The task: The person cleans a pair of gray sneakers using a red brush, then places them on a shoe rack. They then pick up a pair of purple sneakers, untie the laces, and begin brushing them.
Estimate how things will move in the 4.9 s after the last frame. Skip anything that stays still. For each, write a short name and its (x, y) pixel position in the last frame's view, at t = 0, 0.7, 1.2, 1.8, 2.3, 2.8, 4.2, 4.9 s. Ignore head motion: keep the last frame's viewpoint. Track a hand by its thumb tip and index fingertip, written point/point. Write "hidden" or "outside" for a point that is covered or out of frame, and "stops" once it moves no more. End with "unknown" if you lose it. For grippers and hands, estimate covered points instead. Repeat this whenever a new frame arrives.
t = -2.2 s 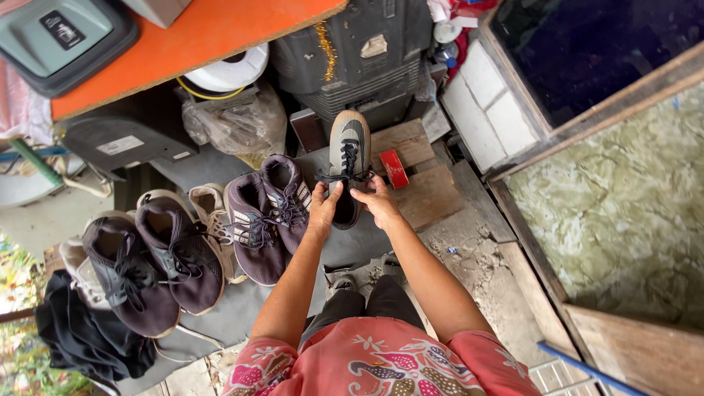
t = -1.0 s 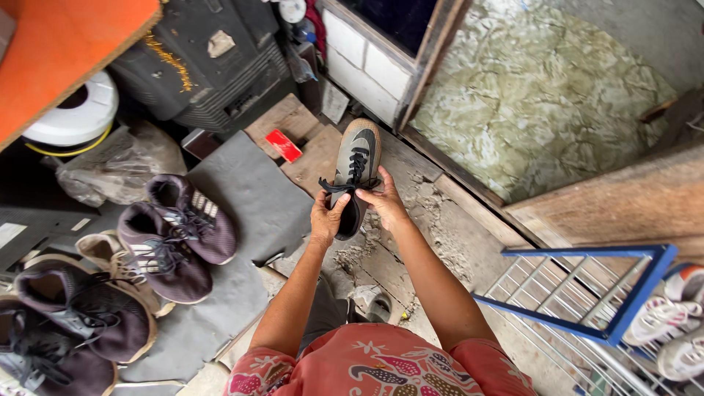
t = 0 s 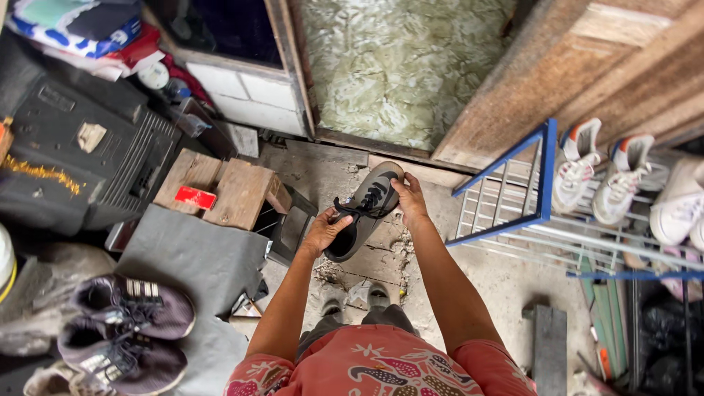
gray sneaker with black laces: (364, 210) (364, 232) (424, 215) (481, 212) (511, 208) (534, 193) (634, 152) (645, 169)
left hand: (351, 218)/(344, 210) (348, 226)/(349, 222) (378, 190)/(377, 190) (472, 211)/(463, 201) (500, 210)/(490, 198) (521, 185)/(516, 184) (606, 183)/(597, 173) (610, 199)/(599, 182)
right hand: (393, 181)/(405, 174) (410, 216)/(415, 213) (474, 224)/(480, 226) (528, 245)/(542, 242) (556, 249)/(566, 245) (565, 235)/(564, 229) (648, 199)/(648, 193) (656, 219)/(655, 207)

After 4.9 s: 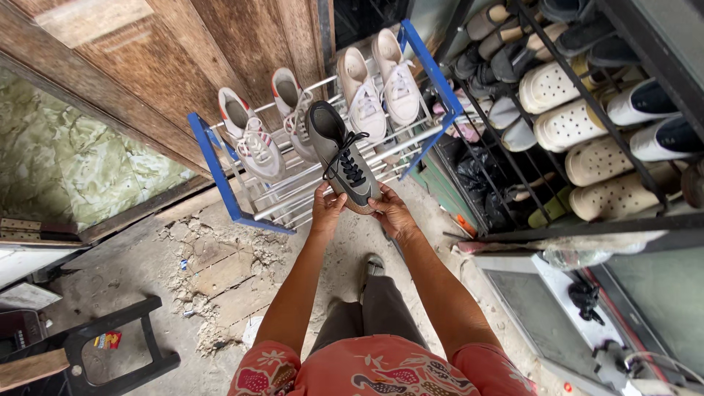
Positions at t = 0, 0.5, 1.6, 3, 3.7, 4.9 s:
gray sneaker with black laces: (343, 158) (350, 204) (372, 240) (370, 117) (369, 111) (347, 150)
left hand: (344, 196)/(331, 183) (349, 232)/(337, 217) (364, 264)/(352, 250) (374, 167)/(359, 158) (375, 162)/(361, 153) (319, 207)/(309, 196)
right hand: (369, 201)/(372, 184) (373, 240)/(377, 223) (387, 271)/(389, 256) (386, 155)/(387, 149) (383, 154)/(387, 144) (334, 192)/(333, 179)

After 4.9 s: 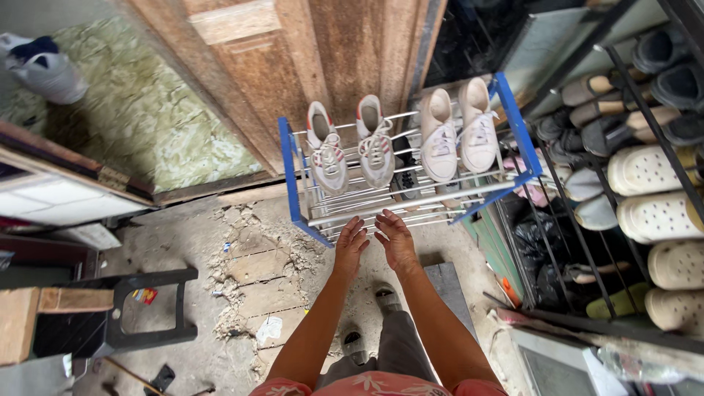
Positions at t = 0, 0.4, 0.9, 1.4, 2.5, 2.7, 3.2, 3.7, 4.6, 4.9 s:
left hand: (363, 233)/(358, 219) (334, 250)/(328, 237) (307, 285)/(300, 273) (222, 352)/(217, 340) outside outside outside outside outside outside
right hand: (382, 225)/(385, 211) (355, 238)/(352, 225) (329, 258)/(323, 246) (245, 315)/(239, 304) outside outside outside outside outside outside

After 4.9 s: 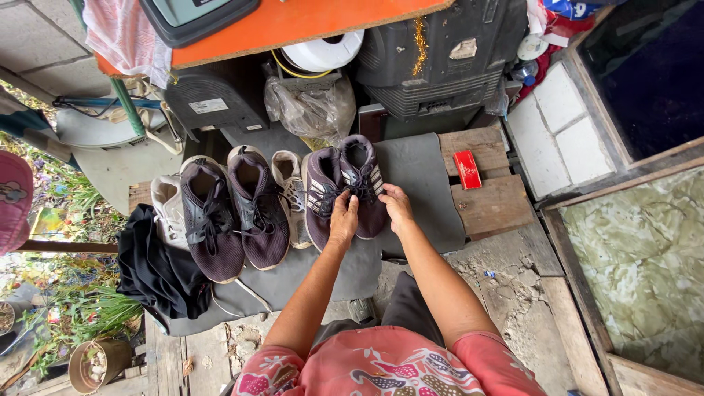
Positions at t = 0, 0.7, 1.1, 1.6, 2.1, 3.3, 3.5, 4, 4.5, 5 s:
purple sneaker with white stripes: (364, 187) (383, 180) (404, 181) (403, 180) (402, 180) (401, 181) (401, 178) (409, 182) (410, 189) (410, 193)
left hand: (355, 196)/(348, 190) (371, 189)/(368, 186) (387, 190)/(378, 180) (397, 180)/(394, 169) (405, 170)/(398, 162) (375, 171)/(376, 172) (369, 168)/(373, 172) (377, 166)/(366, 156) (410, 183)/(408, 175) (408, 187)/(407, 181)
right hand: (380, 195)/(383, 182) (400, 184)/(402, 178) (423, 185)/(429, 176) (410, 170)/(413, 165) (413, 166)/(416, 164) (428, 171)/(427, 172) (450, 166)/(450, 165) (452, 166)/(461, 163) (411, 180)/(414, 179) (412, 185)/(412, 185)

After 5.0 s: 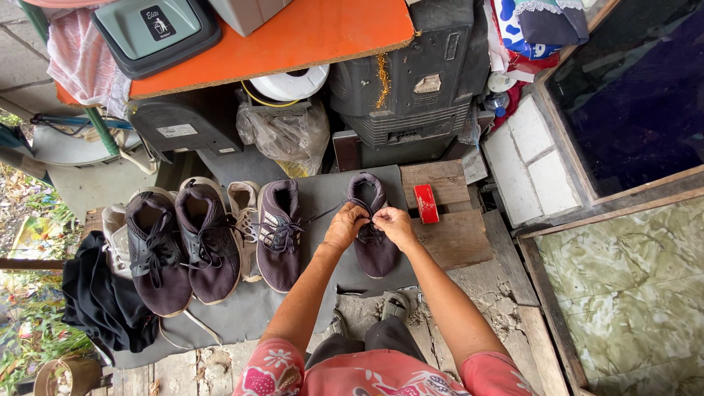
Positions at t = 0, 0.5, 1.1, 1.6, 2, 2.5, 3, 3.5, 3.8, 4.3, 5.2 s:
purple sneaker with white stripes: (371, 225) (372, 223) (371, 225) (371, 219) (371, 222) (370, 225) (368, 223) (372, 223) (375, 221) (368, 228) (370, 248)
left hand: (367, 220)/(365, 214) (370, 220)/(367, 215) (360, 208)/(360, 210) (324, 187)/(307, 174) (365, 218)/(362, 210) (364, 217)/(361, 213) (338, 200)/(346, 206) (329, 201)/(310, 187) (346, 211)/(333, 202) (361, 206)/(348, 214) (341, 243)/(343, 238)
right hand: (374, 217)/(374, 217) (376, 217)/(377, 216) (397, 211)/(405, 207) (438, 207)/(457, 197) (372, 219)/(374, 211) (370, 222)/(375, 218) (413, 205)/(413, 208) (423, 213)/(434, 205) (386, 210)/(400, 202) (367, 205)/(384, 199) (360, 234)/(360, 208)

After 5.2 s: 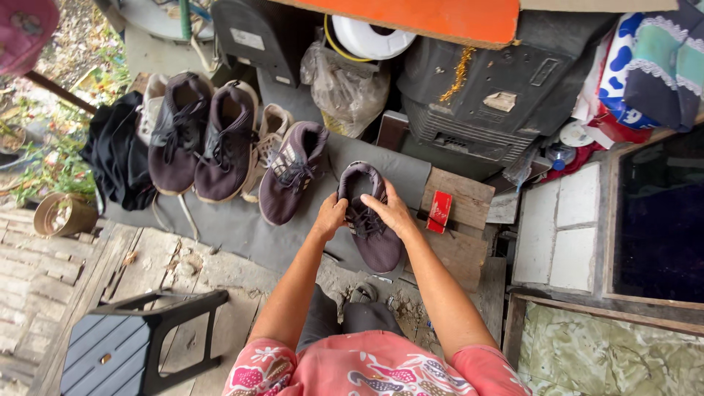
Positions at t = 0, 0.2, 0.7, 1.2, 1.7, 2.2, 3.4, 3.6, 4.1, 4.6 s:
purple sneaker with white stripes: (368, 217) (354, 216) (291, 251) (257, 299) (264, 336) (279, 392) outside outside outside outside
left hand: (345, 200)/(349, 197) (334, 204)/(318, 182) (263, 248)/(259, 228) (236, 298)/(234, 296) (261, 339)/(249, 334) outside outside outside outside outside
right hand: (365, 197)/(378, 176) (358, 200)/(362, 177) (290, 233)/(287, 207) (242, 286)/(237, 258) (243, 323)/(235, 305) (283, 390)/(260, 357) outside outside outside outside

